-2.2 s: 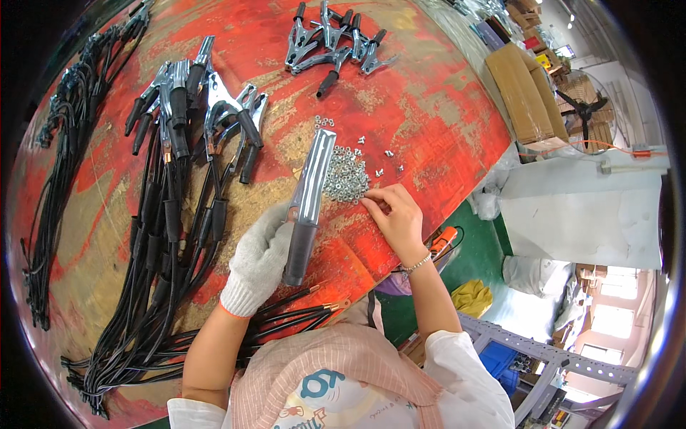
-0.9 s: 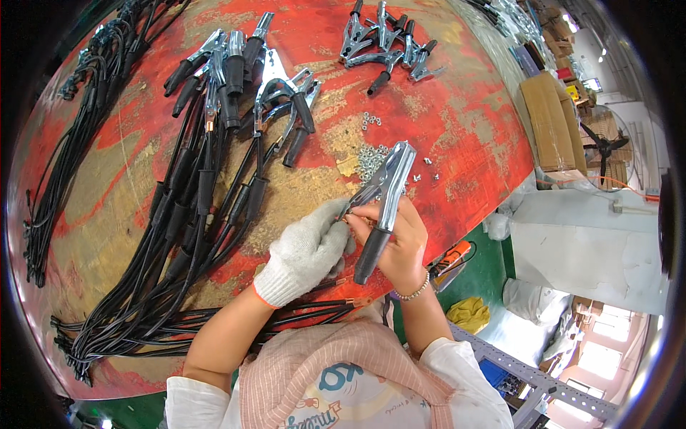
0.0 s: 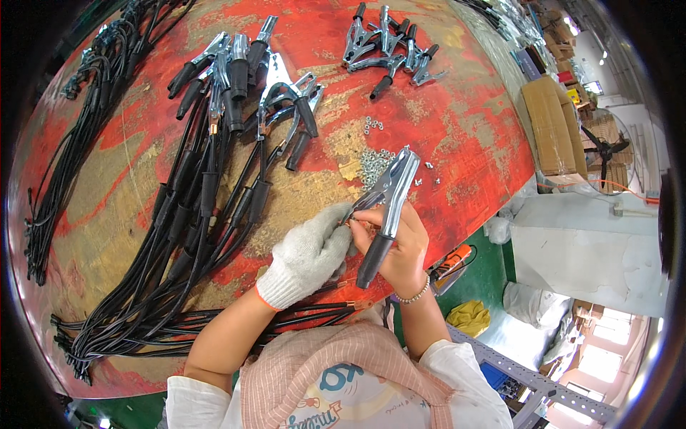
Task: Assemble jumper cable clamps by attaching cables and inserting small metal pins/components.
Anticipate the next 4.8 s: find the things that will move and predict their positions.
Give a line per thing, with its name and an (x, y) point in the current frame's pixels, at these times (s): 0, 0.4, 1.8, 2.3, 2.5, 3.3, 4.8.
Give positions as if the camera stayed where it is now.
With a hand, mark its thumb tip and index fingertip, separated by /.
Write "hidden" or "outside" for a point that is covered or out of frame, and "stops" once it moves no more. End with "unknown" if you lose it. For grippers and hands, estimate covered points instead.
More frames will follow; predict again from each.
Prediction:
metal clamp with black handle and cable: (390, 204) (390, 203) (388, 202) (343, 158) (290, 108) (273, 94) (273, 94)
metal clamp with black handle: (424, 68) (424, 68) (424, 68) (424, 68) (424, 68) (493, 142) (425, 237)
left hand: (345, 231)/(347, 212) (344, 231)/(348, 211) (342, 230)/(347, 209) (307, 208)/(302, 176) (268, 170)/(253, 129) (310, 266)/(310, 252) (350, 245)/(344, 254)
right hand: (353, 227)/(361, 215) (353, 225)/(363, 213) (362, 238)/(363, 220) (391, 182)/(400, 167) (417, 107)/(434, 90) (495, 154)/(489, 140) (442, 237)/(415, 210)

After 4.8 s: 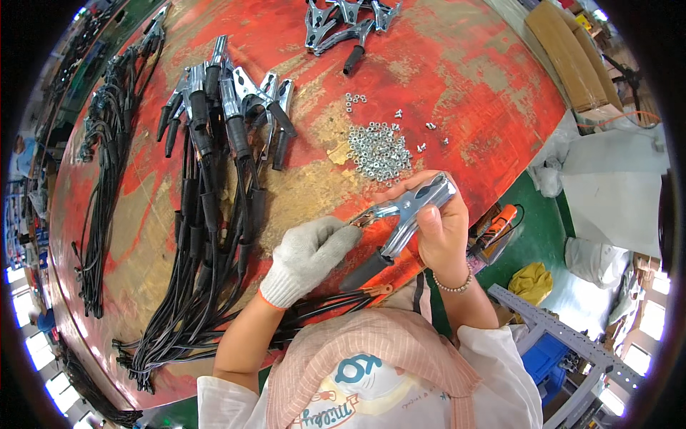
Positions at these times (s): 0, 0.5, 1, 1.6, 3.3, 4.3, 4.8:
metal clamp with black handle: (407, 214) (408, 215) (351, 185) (386, 195) (363, 179) stops
black cable with copper lug: (352, 223) (353, 224) (351, 218) (349, 211) (343, 210) stops
left hand: (350, 232)/(350, 241) (352, 234)/(349, 240) (327, 212)/(342, 214) (340, 223)/(346, 214) (336, 222)/(347, 203) (341, 223)/(343, 199) (341, 222)/(341, 199)
right hand: (430, 211)/(406, 182) (421, 212)/(408, 185) (436, 153)/(443, 137) (411, 169)/(403, 157) (398, 191)/(401, 184) (353, 210)/(351, 200) (351, 211)/(350, 200)

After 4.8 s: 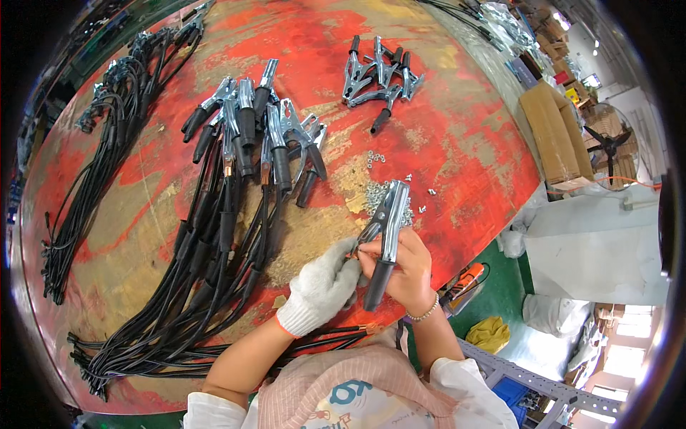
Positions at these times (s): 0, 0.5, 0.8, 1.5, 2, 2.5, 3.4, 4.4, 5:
metal clamp with black handle: (389, 230) (385, 228) (387, 226) (383, 224) (380, 223) (297, 168) (252, 154) (270, 149) (270, 149)
metal clamp with black handle: (383, 98) (383, 98) (383, 98) (383, 98) (383, 98) (383, 98) (411, 78) (470, 359) (466, 307)
black cable with copper lug: (353, 253) (348, 254) (348, 253) (346, 253) (344, 251) (273, 214) hidden hidden hidden
black cable with copper lug: hidden hidden hidden hidden hidden hidden hidden (346, 302) (320, 274)
left hand: (354, 264)/(352, 244) (353, 261)/(354, 242) (351, 260)/(351, 240) (348, 261)/(349, 243) (345, 260)/(347, 240) (288, 224)/(269, 186) (264, 198)/(238, 181) (340, 317)/(336, 303) (330, 279)/(328, 286)
right hand: (363, 256)/(367, 246) (360, 255)/(366, 245) (359, 256)/(365, 243) (369, 266)/(364, 250) (367, 264)/(368, 252) (390, 229)/(389, 208) (414, 117)/(417, 104) (464, 365)/(474, 352) (475, 321)/(469, 296)

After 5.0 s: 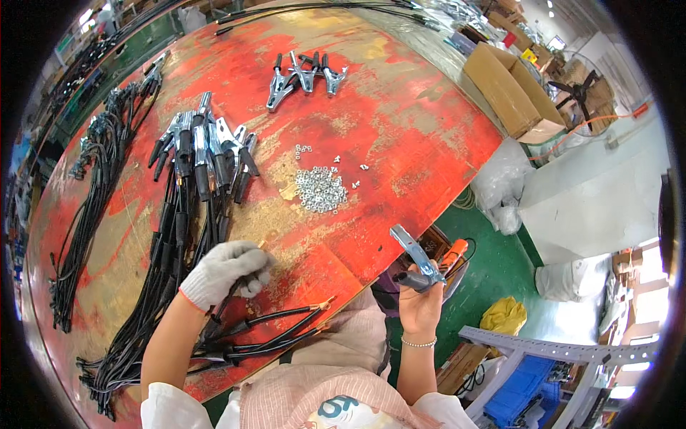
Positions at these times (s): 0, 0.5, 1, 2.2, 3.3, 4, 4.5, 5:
metal clamp with black handle: (420, 268) (370, 234) (320, 218) (325, 220) (341, 228) (356, 245) (344, 227) (258, 188)
black cable with copper lug: (255, 252) (275, 234) (289, 245) (291, 240) (301, 241) (312, 252) hidden hidden
left hand: (263, 254)/(267, 264) (279, 241)/(284, 250) (283, 251)/(288, 259) (284, 239)/(292, 246) (295, 247)/(304, 248) (303, 260)/(313, 260) (294, 244)/(301, 219) (264, 216)/(274, 212)
right hand: (441, 284)/(430, 260) (402, 230)/(388, 218) (359, 212)/(346, 204) (366, 188)/(367, 179) (320, 218)/(321, 217) (326, 241)/(325, 243) (324, 243)/(315, 236) (328, 218)/(333, 212)

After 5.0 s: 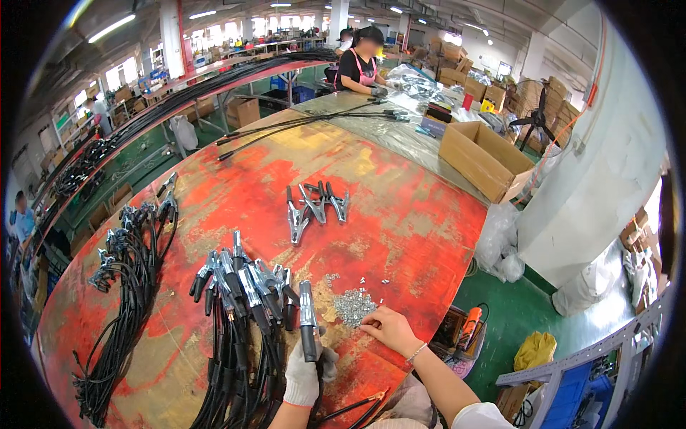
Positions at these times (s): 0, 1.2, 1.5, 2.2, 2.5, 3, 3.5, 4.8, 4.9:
metal clamp with black handle: (308, 319) (357, 321) (356, 321) (359, 322) (358, 322) (356, 321) (354, 320) (287, 295) (285, 295)
black cable with copper lug: hidden (331, 346) (330, 346) (334, 346) (333, 346) (332, 345) (331, 345) (279, 327) (278, 325)
left hand: (317, 340)/(322, 334) (341, 356)/(341, 340) (342, 353)/(340, 338) (344, 354)/(340, 339) (343, 356)/(342, 341) (341, 354)/(339, 339) (341, 353)/(339, 338) (294, 343)/(272, 317) (290, 347)/(272, 320)
right hand: (363, 328)/(366, 323) (345, 347)/(347, 337) (345, 347)/(347, 336) (347, 347)/(348, 337) (346, 346)/(348, 336) (347, 348)/(346, 337) (344, 346)/(346, 336) (348, 271)/(347, 245) (345, 244)/(346, 219)

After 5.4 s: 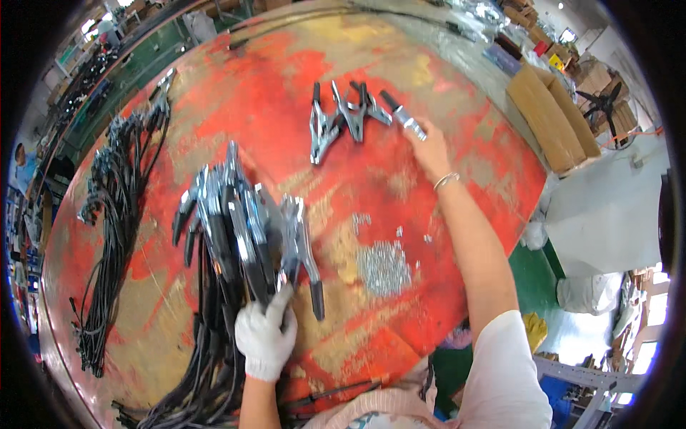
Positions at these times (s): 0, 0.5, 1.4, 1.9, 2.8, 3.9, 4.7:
metal clamp with black handle: (300, 245) (317, 267) stops
metal clamp with black handle: (406, 119) (499, 252) (450, 333) (426, 353) (392, 319) (418, 331) (345, 296)
black cable with copper lug: (281, 295) (296, 334) stops
black cable with copper lug: hidden hidden (352, 326) (369, 345) hidden (372, 335) hidden
left hand: (285, 312)/(287, 288) (330, 365)/(331, 353) (354, 335)/(356, 335) (374, 354)/(362, 359) (360, 337)/(362, 328) (370, 345)/(377, 337) (339, 322)/(352, 307)
right hand: (407, 129)/(414, 123) (505, 263)/(497, 255) (472, 322)/(459, 302) (439, 356)/(429, 320) (435, 293)/(431, 277) (392, 321)/(392, 313) (415, 281)/(416, 274)

